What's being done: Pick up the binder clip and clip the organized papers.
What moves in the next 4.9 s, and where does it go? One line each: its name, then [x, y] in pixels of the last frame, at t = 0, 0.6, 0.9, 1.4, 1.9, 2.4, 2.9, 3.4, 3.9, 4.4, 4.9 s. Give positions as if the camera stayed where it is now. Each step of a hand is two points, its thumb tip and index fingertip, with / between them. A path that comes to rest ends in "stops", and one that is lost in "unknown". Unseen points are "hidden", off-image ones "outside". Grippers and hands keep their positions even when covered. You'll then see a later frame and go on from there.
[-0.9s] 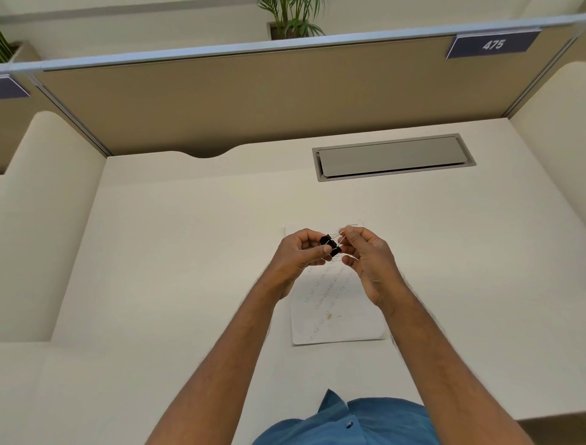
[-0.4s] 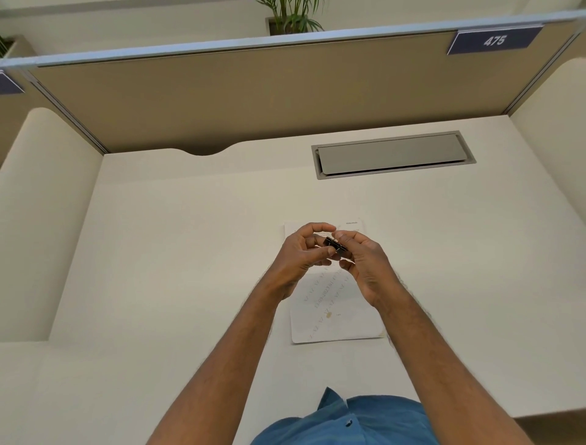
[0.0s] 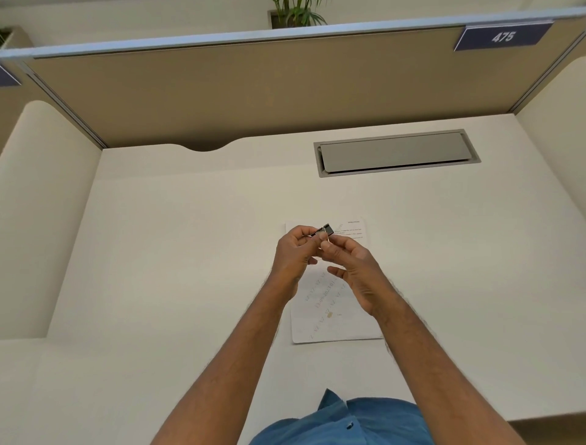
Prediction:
black binder clip: [325, 231] [323, 235] [321, 238] [320, 240] [320, 240] [320, 240] [323, 214] [332, 206] [326, 219] [321, 212] [288, 197]
stack of printed white papers: [331, 280] [331, 280] [331, 280] [331, 280] [330, 277] [330, 276] [328, 268] [338, 274] [337, 278] [338, 278] [327, 264]
left hand: [324, 234]/[321, 237] [323, 234]/[319, 239] [303, 226]/[294, 215] [309, 241]/[298, 215] [303, 229]/[295, 226] [293, 230]/[301, 240] [296, 221]/[303, 233] [306, 225]/[315, 234] [311, 227]/[321, 228] [307, 221]/[314, 232] [276, 211]/[289, 223]
right hand: [327, 242]/[323, 239] [332, 234]/[329, 232] [328, 234]/[328, 234] [327, 237]/[329, 234] [326, 237]/[329, 234] [327, 238]/[329, 235] [329, 216]/[335, 205] [336, 209]/[340, 199] [332, 219]/[331, 204] [328, 218]/[329, 184] [365, 222]/[373, 209]

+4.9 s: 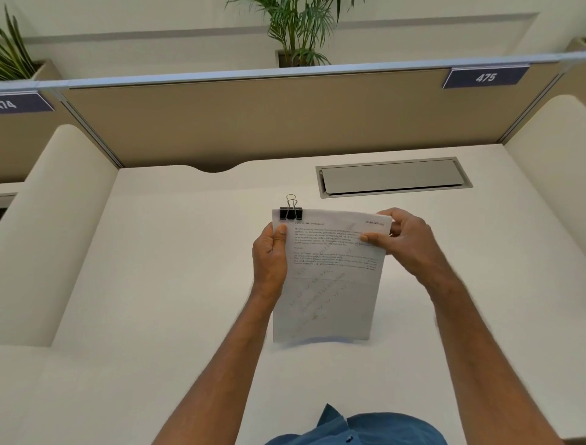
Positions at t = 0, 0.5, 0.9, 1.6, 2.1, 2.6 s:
black binder clip: [291, 213] [276, 203] [267, 195] [248, 177] [239, 152] [242, 155]
stack of printed white papers: [327, 276] [319, 264] [307, 252] [276, 219] [264, 188] [265, 190]
left hand: [280, 226]/[291, 237] [268, 217]/[280, 224] [264, 228]/[272, 227] [242, 227]/[245, 235] [235, 197]/[233, 202] [239, 203]/[228, 198]
right hand: [362, 237]/[369, 226] [358, 288]/[353, 281] [351, 285]/[345, 276] [312, 238]/[310, 230] [298, 205]/[300, 193] [292, 209]/[299, 198]

